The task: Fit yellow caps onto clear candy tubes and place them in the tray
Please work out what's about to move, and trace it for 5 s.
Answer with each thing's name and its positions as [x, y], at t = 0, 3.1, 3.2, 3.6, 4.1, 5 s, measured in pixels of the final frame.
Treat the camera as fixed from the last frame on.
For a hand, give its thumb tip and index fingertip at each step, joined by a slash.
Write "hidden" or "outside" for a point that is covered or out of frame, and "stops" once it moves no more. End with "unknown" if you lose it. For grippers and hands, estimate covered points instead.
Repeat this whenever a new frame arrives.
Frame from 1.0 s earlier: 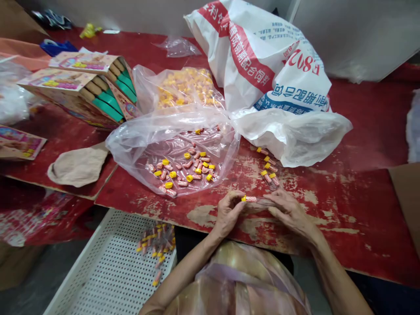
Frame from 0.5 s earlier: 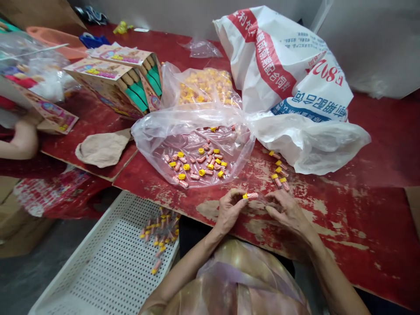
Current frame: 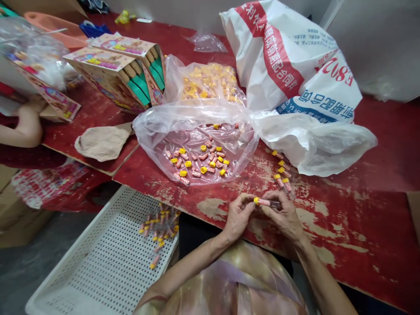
yellow-capped pink candy tube: hidden [243, 190] [246, 189] [252, 191] [249, 189] hidden
left hand: [257, 203]/[256, 199] [246, 192]/[242, 191] [248, 190]/[245, 189] [250, 194]/[246, 190] [246, 190]/[243, 186] [255, 190]/[258, 181]

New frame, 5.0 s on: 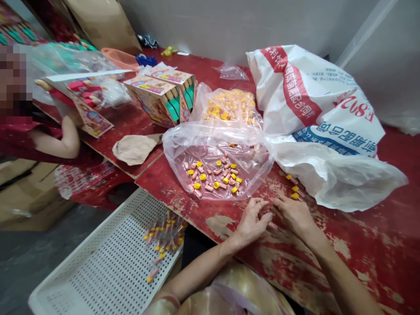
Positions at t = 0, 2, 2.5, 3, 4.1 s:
yellow-capped pink candy tube: hidden hidden [234, 162] [256, 193] [267, 207]
left hand: [268, 215]/[272, 205] [233, 155]/[236, 155] [235, 162]/[235, 155] [255, 194]/[251, 186] [264, 209]/[258, 201]

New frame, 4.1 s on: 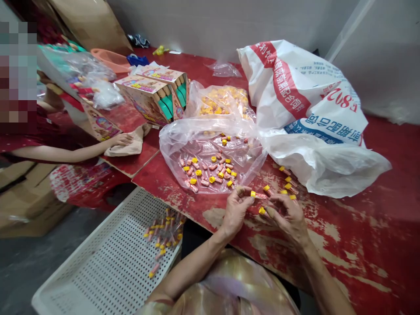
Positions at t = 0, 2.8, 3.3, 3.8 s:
yellow-capped pink candy tube: [259, 195] hidden hidden [281, 218]
left hand: [256, 197]/[252, 191] [233, 150]/[235, 148] [234, 183]/[231, 176] [242, 182]/[237, 176]

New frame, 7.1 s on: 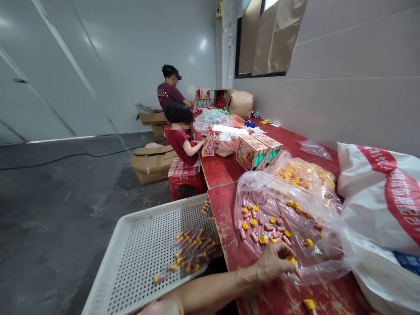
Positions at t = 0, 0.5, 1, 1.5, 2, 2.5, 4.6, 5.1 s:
yellow-capped pink candy tube: [295, 267] [296, 274] [303, 272] [310, 297] outside [326, 306] stops
left hand: [298, 271]/[295, 260] [299, 282]/[296, 269] [311, 277]/[303, 263] [315, 298]/[308, 285] [321, 311]/[314, 297] outside [293, 215]/[294, 210] [302, 252]/[303, 247]

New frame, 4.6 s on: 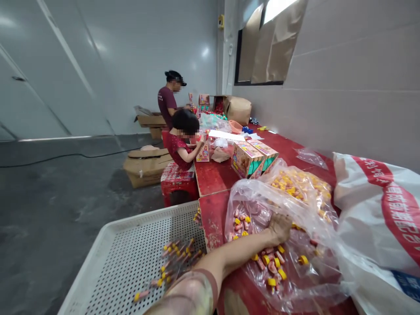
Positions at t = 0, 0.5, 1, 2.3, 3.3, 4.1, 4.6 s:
yellow-capped pink candy tube: hidden [302, 271] outside outside stops
yellow-capped pink candy tube: hidden hidden hidden [285, 263] [296, 281] outside outside
left hand: [288, 229]/[289, 224] [297, 275]/[298, 269] outside [285, 276]/[294, 282] [300, 291]/[300, 277] outside outside

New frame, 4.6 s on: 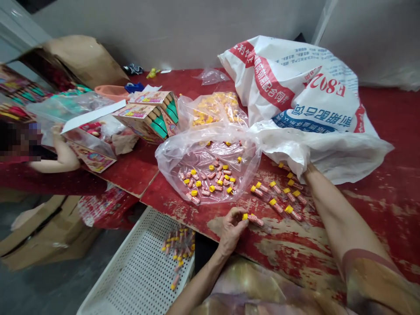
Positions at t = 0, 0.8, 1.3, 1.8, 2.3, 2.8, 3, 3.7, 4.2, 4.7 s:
yellow-capped pink candy tube: [293, 213] [293, 213] [293, 213] [293, 213] [293, 213] [293, 213] [293, 213] [293, 213] [300, 224] [289, 230]
yellow-capped pink candy tube: [258, 220] [258, 220] [258, 220] [258, 220] [258, 220] [258, 220] [257, 220] [249, 220] [246, 222] [247, 223]
yellow-capped pink candy tube: [252, 219] [257, 212] [258, 215] [257, 216] [275, 227] [285, 246] [287, 246] [270, 239] [256, 232] [252, 224]
left hand: [249, 220]/[246, 213] [254, 216]/[249, 206] [254, 216]/[248, 210] [252, 218]/[247, 211] [265, 230]/[274, 223] [272, 240]/[278, 234] [267, 232]/[270, 224] [259, 218]/[256, 212] [253, 214]/[255, 213] [243, 209]/[253, 209]

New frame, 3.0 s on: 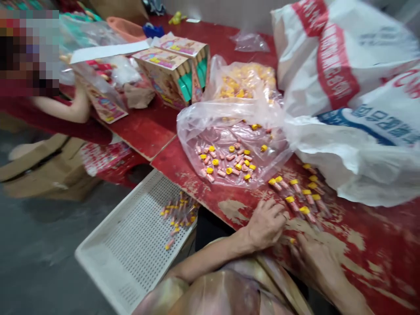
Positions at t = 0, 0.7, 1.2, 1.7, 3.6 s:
yellow-capped pink candy tube: [308, 214] [308, 214] [311, 224] [301, 228] hidden
yellow-capped pink candy tube: [293, 242] [282, 232] [272, 224] [271, 215] hidden
left hand: [282, 226]/[286, 219] [282, 212]/[274, 205] [274, 206]/[273, 205] [266, 199]/[272, 201] unknown
right hand: [293, 241]/[297, 244] [277, 228]/[278, 219] [316, 230]/[315, 228] [307, 230]/[306, 228] [273, 193]/[279, 186]

